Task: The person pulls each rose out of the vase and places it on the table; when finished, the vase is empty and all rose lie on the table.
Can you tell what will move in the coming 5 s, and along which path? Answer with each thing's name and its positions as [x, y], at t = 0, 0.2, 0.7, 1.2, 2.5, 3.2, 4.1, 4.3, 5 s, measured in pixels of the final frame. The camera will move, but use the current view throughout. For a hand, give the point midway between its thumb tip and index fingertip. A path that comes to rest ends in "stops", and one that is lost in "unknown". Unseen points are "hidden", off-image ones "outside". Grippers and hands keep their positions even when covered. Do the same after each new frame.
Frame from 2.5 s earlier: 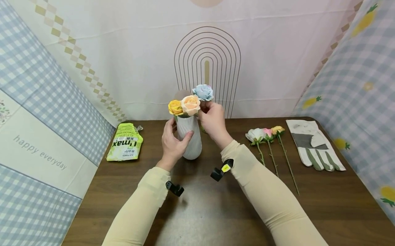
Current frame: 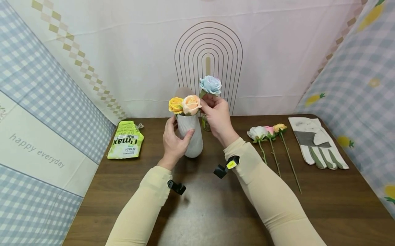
light blue rose: [210, 86] [210, 86] [230, 84] [251, 89] [253, 114] [244, 134] [243, 137] stops
right hand: [199, 99] [200, 98] [211, 94] [231, 92] [257, 124] [247, 146] [246, 149] [246, 149] [226, 133]

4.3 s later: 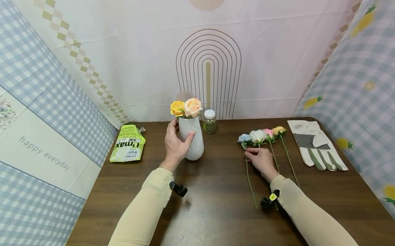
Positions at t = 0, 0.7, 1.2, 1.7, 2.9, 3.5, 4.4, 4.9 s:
peach rose: [193, 108] [193, 108] [193, 108] [193, 108] [190, 103] [202, 91] [208, 90] [215, 88]
right hand: [246, 151] [226, 135] [202, 121] [192, 119] [190, 113] [196, 103] [197, 108] [201, 104]

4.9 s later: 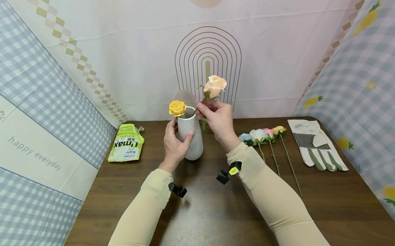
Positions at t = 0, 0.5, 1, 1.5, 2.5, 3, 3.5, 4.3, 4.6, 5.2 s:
peach rose: [214, 87] [233, 84] [250, 84] [269, 89] [266, 102] [236, 118] [232, 130] [233, 137] stops
right hand: [200, 104] [210, 99] [223, 95] [241, 93] [255, 115] [240, 131] [238, 141] [237, 148] stops

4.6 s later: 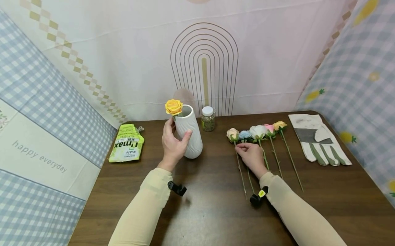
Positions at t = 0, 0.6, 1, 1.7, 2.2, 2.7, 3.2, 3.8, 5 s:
peach rose: [233, 135] [232, 135] [222, 139] [226, 137] [233, 135] [229, 135] stops
yellow rose: [173, 107] [173, 107] [173, 107] [173, 107] [173, 107] [173, 107] [173, 107] [173, 107] [190, 95]
right hand: [237, 147] [237, 148] [237, 150] [233, 157] [237, 157] [236, 144] [201, 122] [182, 114] [187, 107]

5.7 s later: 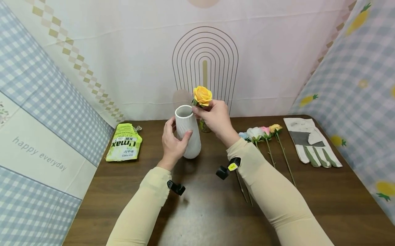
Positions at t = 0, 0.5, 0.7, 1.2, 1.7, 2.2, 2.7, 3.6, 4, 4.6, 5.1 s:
yellow rose: [202, 96] [216, 91] [222, 92] [234, 95] [254, 87] [293, 84] [254, 98] [216, 130] [215, 134] [216, 137] [216, 137]
right hand: [195, 107] [203, 102] [208, 100] [218, 100] [235, 92] [272, 88] [252, 111] [220, 141] [219, 144] stops

